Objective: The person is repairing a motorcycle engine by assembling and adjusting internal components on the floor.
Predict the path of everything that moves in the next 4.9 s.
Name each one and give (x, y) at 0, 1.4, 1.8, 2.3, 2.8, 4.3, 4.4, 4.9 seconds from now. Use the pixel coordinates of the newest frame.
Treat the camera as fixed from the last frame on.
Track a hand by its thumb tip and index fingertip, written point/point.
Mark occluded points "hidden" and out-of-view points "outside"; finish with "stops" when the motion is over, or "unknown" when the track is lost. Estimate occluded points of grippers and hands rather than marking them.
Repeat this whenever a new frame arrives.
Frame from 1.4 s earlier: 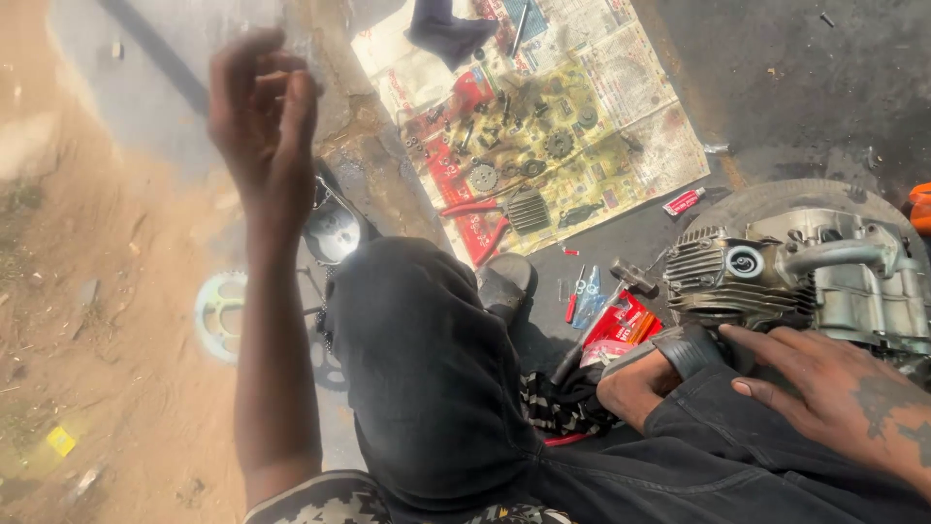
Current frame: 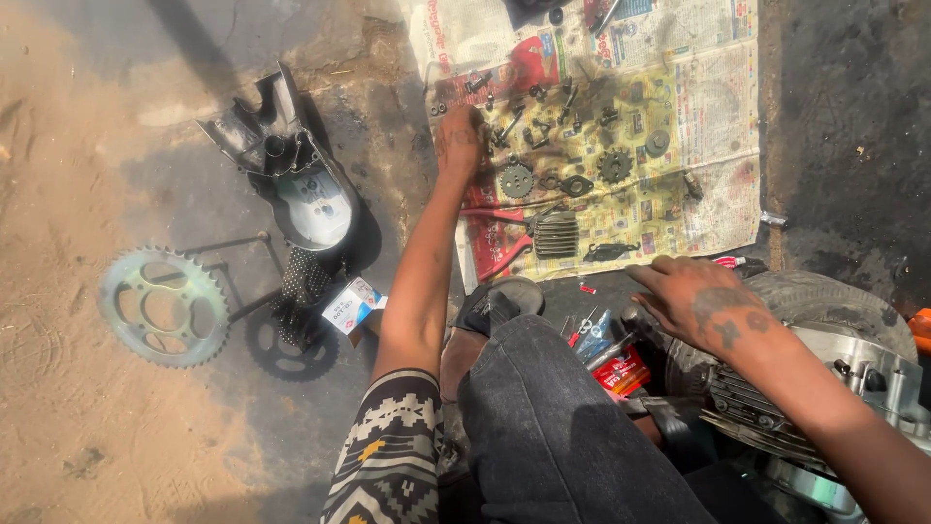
small metal washers: (438, 109) (438, 109) (438, 109) (495, 180) (498, 189) (728, 485) (751, 506) (740, 510)
left hand: (481, 127)/(476, 123) (429, 132)/(423, 131) (437, 128)/(432, 130) (411, 117)/(407, 103) (425, 112)/(420, 104) (733, 486)/(750, 479) (752, 494)/(774, 496) (761, 471)/(809, 492)
right hand: (637, 300)/(629, 266) (473, 154)/(471, 152) (483, 155)/(479, 159) (510, 153)/(493, 163) (506, 165)/(494, 176) outside outside outside/(779, 521)

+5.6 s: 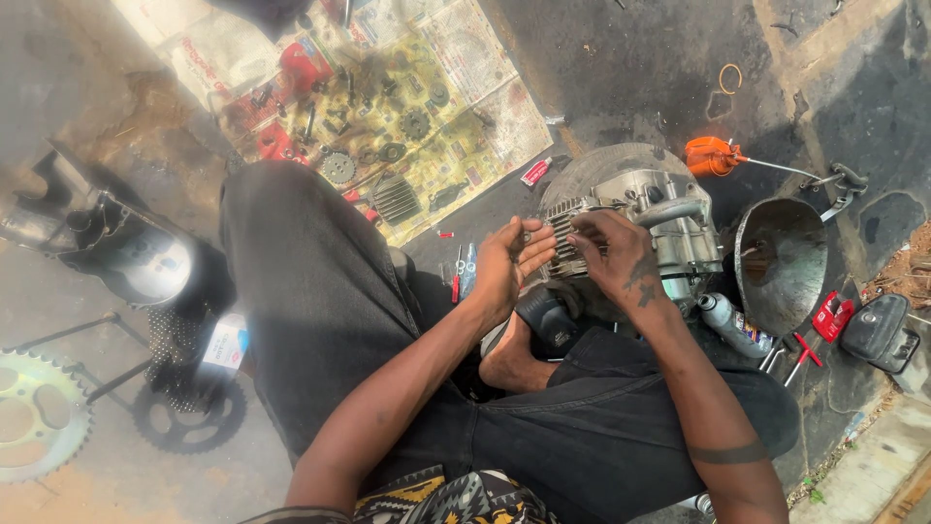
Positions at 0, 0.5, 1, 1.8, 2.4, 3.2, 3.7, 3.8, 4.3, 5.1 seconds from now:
small metal washers: (527, 242) hidden hidden (526, 250) (541, 259) hidden hidden hidden hidden hidden
left hand: (515, 219)/(540, 225) (521, 232)/(527, 230) (524, 233)/(535, 232) (498, 209)/(536, 219) (525, 214)/(563, 225) (562, 241)/(553, 276) (562, 242)/(577, 242) (559, 239)/(576, 242) (521, 213)/(558, 225) (520, 231)/(526, 240)
right hand: (571, 238)/(573, 222) (536, 236)/(538, 221) (531, 235)/(541, 224) (558, 232)/(551, 217) (565, 259)/(557, 241) (574, 249)/(585, 249) (581, 252)/(586, 244) (582, 249)/(587, 244) (548, 276)/(543, 255) (561, 256)/(560, 240)

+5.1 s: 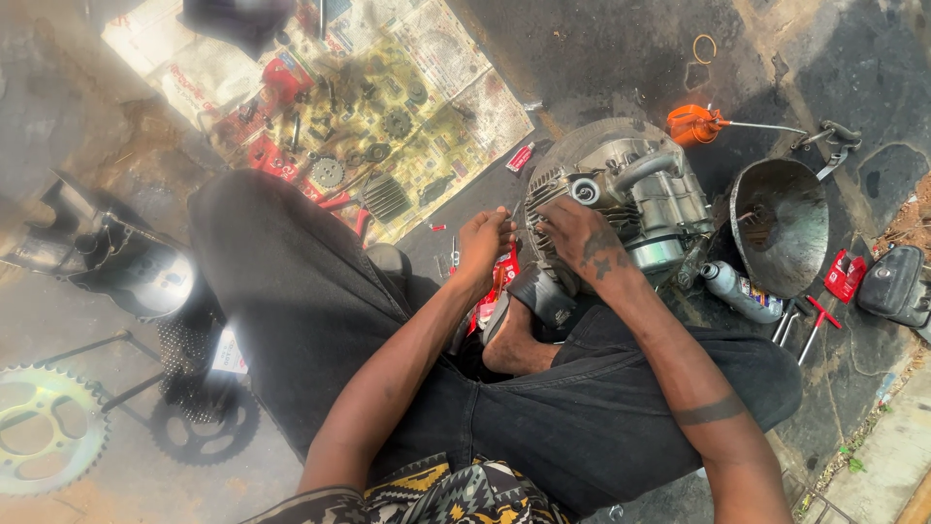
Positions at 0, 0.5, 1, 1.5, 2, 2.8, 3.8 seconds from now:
left hand: (501, 207)/(508, 216) (515, 223)/(523, 228) (512, 215)/(520, 224) (485, 183)/(527, 187) (491, 183)/(522, 175) (535, 215)/(532, 188) (548, 235)/(547, 176)
right hand: (539, 226)/(538, 210) (544, 235)/(540, 231) (541, 236)/(547, 233) (524, 233)/(516, 219) (528, 232)/(520, 217) (544, 189)/(551, 176) (547, 196)/(560, 186)

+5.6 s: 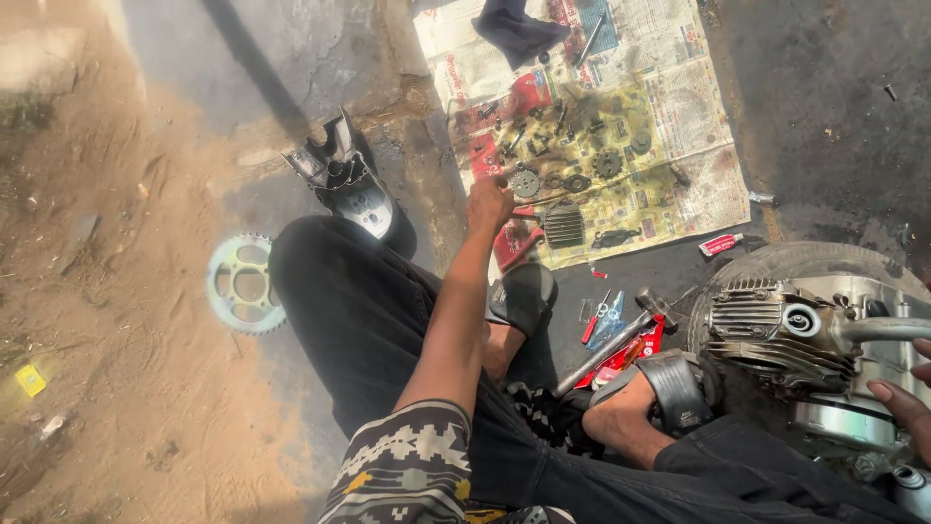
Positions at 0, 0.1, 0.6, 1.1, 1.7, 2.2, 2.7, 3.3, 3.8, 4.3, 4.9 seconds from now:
small metal nuts: hidden hidden hidden hidden hidden hidden hidden hidden (473, 138) (489, 117) (680, 165)
left hand: (508, 191)/(502, 183) (494, 172)/(491, 165) (508, 132)/(504, 130) (540, 113)/(537, 113) (537, 142)/(540, 142) (512, 127)/(512, 123) (456, 148)/(456, 155) (492, 154)/(486, 146) (470, 124)/(476, 127) (507, 118)/(499, 115) (706, 167)/(692, 151)

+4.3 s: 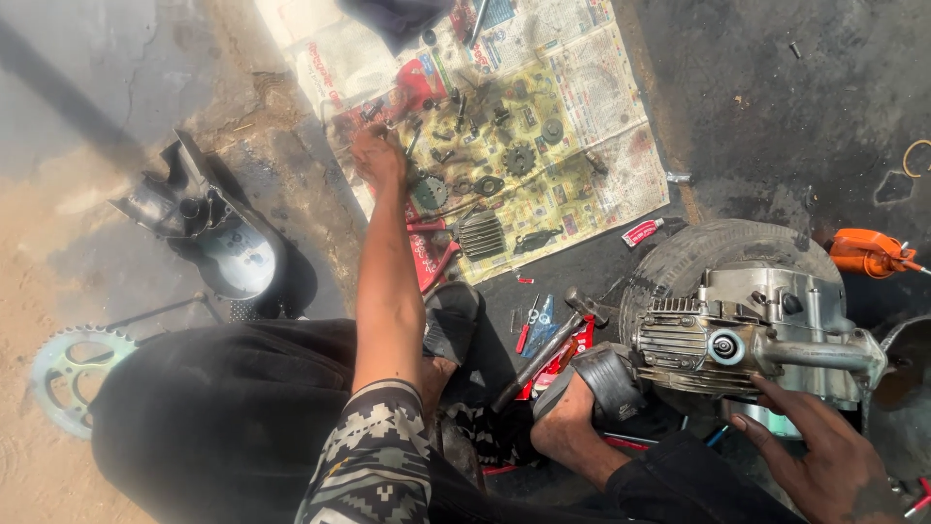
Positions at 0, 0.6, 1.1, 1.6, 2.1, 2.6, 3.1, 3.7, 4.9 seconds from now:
motorcycle engine: (754, 339) (754, 339) (754, 339) (754, 339) (754, 339) (713, 340) (726, 351) (738, 327) (738, 327)
small metal nuts: (374, 134) (608, 241) (740, 442) (709, 391) (694, 373) (632, 325) (641, 365) (641, 364) (612, 334)
left hand: (396, 132)/(385, 127) (639, 244)/(619, 219) (741, 433)/(728, 398) (704, 392)/(694, 392) (687, 369)/(681, 373) (648, 339)/(645, 333) (661, 371)/(661, 361) (660, 373)/(667, 363) (617, 348)/(626, 329)
right hand: (740, 429)/(760, 386) (829, 504)/(879, 468) (751, 483)/(776, 462) (710, 416)/(732, 390) (713, 418)/(729, 379) (847, 457)/(876, 420) (849, 462)/(887, 424) (715, 410)/(728, 377) (663, 392)/(673, 378)

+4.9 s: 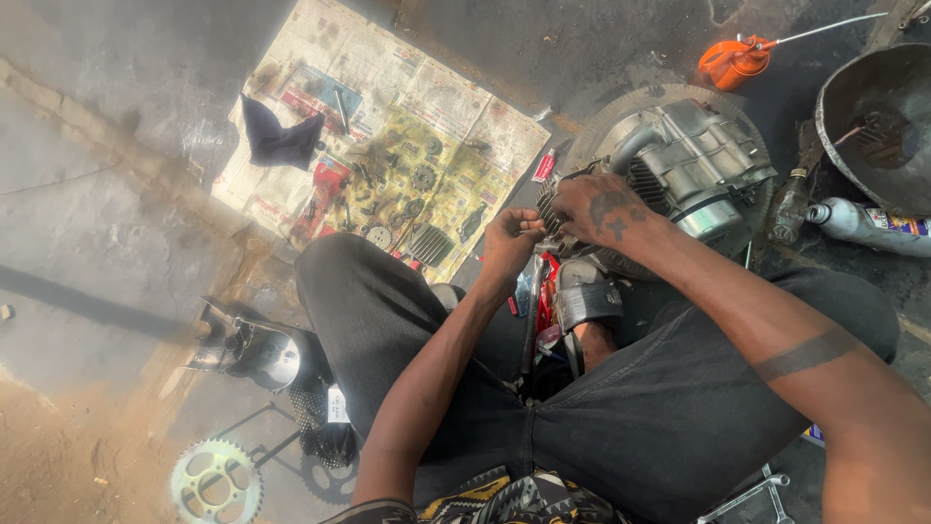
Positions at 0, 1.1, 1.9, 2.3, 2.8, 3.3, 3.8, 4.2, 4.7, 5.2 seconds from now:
small metal nuts: (528, 226) (507, 236) hidden hidden hidden hidden hidden hidden hidden hidden
left hand: (538, 232)/(535, 216) (495, 220)/(511, 211) (523, 245)/(528, 239) (534, 234)/(539, 242) (539, 236)/(543, 243) (541, 236)/(544, 236) (530, 233)/(536, 242) (529, 230)/(536, 238) (526, 230)/(535, 238) (515, 230)/(522, 232)
right hand: (562, 231)/(565, 219) (528, 260)/(516, 248) (542, 244)/(532, 239) (532, 240)/(525, 233) (542, 243)/(530, 229) (540, 238)/(536, 229) (537, 232)/(531, 224) (532, 229)/(534, 221) (529, 232)/(534, 221) (531, 236)/(533, 228)

